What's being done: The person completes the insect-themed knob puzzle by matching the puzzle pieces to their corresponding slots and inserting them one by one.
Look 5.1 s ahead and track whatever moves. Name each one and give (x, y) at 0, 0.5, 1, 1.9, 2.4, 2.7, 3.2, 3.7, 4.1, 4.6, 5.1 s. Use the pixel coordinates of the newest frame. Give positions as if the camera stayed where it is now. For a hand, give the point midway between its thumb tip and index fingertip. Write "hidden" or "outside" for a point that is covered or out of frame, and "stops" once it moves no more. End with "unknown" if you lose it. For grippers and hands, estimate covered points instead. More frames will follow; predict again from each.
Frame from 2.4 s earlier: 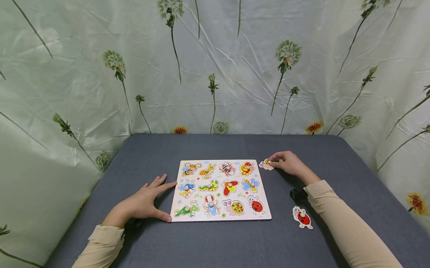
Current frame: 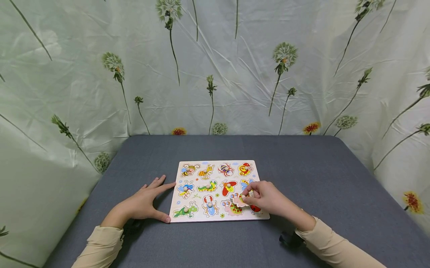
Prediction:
snail puzzle piece: (241, 199) (234, 206) stops
right hand: (241, 201) (235, 207) (233, 210) (233, 211) (233, 211) (234, 211) (253, 204) (276, 202) (288, 207) (297, 214) (299, 217)

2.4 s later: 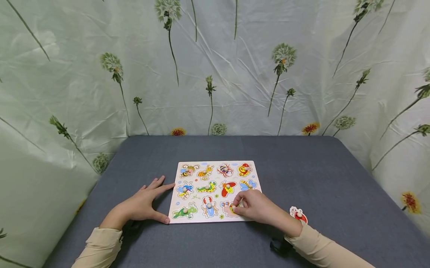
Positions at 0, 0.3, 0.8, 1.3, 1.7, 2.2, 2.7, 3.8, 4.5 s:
right hand: (232, 212) (233, 211) (252, 205) (275, 203) (287, 207) (296, 214) (298, 218) (297, 217) (293, 213)

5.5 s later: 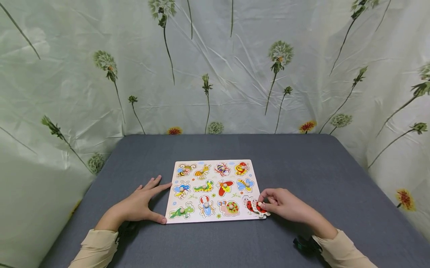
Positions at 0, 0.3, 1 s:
red ladybug puzzle piece: (261, 208) (255, 206) (252, 205)

